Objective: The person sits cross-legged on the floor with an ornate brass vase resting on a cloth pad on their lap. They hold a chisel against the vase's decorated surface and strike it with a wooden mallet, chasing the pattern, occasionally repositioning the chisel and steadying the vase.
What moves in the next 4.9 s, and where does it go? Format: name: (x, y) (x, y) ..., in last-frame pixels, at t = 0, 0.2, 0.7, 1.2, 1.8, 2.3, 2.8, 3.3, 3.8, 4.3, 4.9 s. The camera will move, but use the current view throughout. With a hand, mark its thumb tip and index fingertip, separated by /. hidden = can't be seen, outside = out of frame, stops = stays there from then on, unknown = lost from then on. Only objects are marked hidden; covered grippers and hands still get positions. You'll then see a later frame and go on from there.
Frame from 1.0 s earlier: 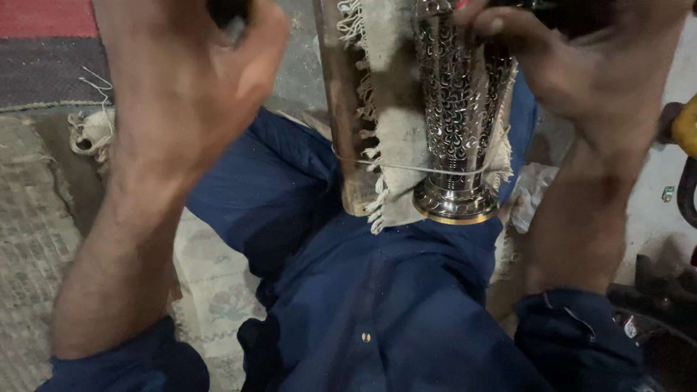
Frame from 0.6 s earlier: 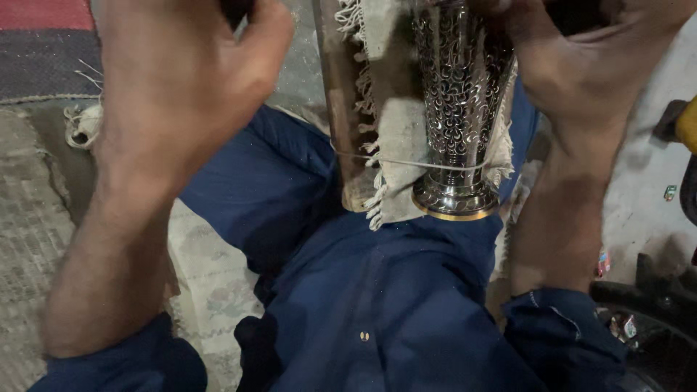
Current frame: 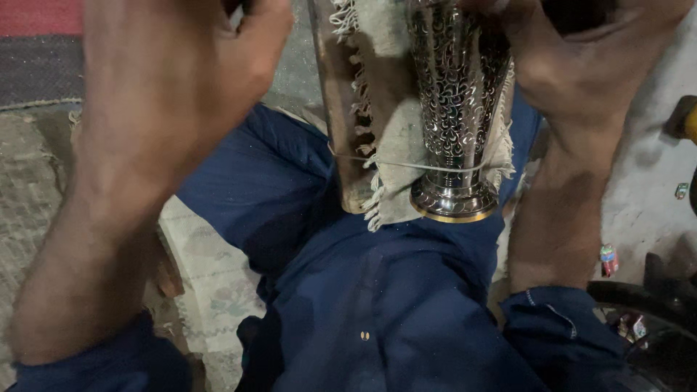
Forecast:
wooden mallet stick: (235, 8) (233, 3) outside (230, 2) outside outside outside outside outside outside outside
left hand: (237, 11)/(224, 37) (232, 17)/(233, 26) outside outside/(226, 12) (251, 17)/(242, 12) (196, 7)/(214, 14) (208, 6)/(212, 22) outside outside outside (311, 38)/outside
right hand: outside outside outside outside (508, 5)/outside unknown

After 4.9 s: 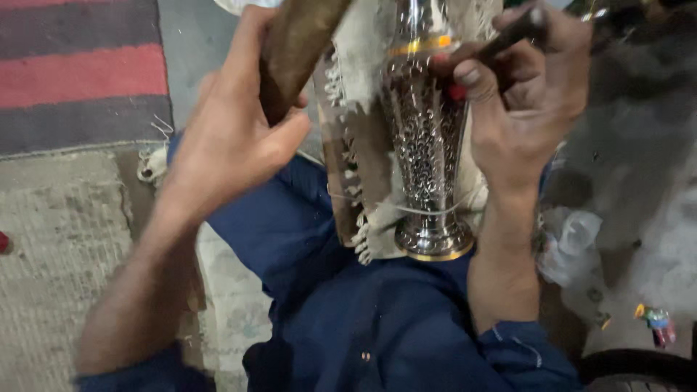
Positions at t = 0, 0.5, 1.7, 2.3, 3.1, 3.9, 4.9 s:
wooden mallet stick: (302, 46) outside hidden outside (245, 29) (338, 24) outside
dark metal chisel: (503, 39) (502, 36) (488, 43) (494, 39) (473, 35) (465, 53) (469, 48)
left hand: (297, 113)/(272, 9) (261, 26)/(265, 13) unknown
right hand: (468, 53)/(521, 21) (468, 49)/(515, 21) (464, 55)/(504, 25) (462, 57)/(505, 24) (457, 58)/(483, 18) (437, 71)/(475, 16) (448, 72)/(477, 25)

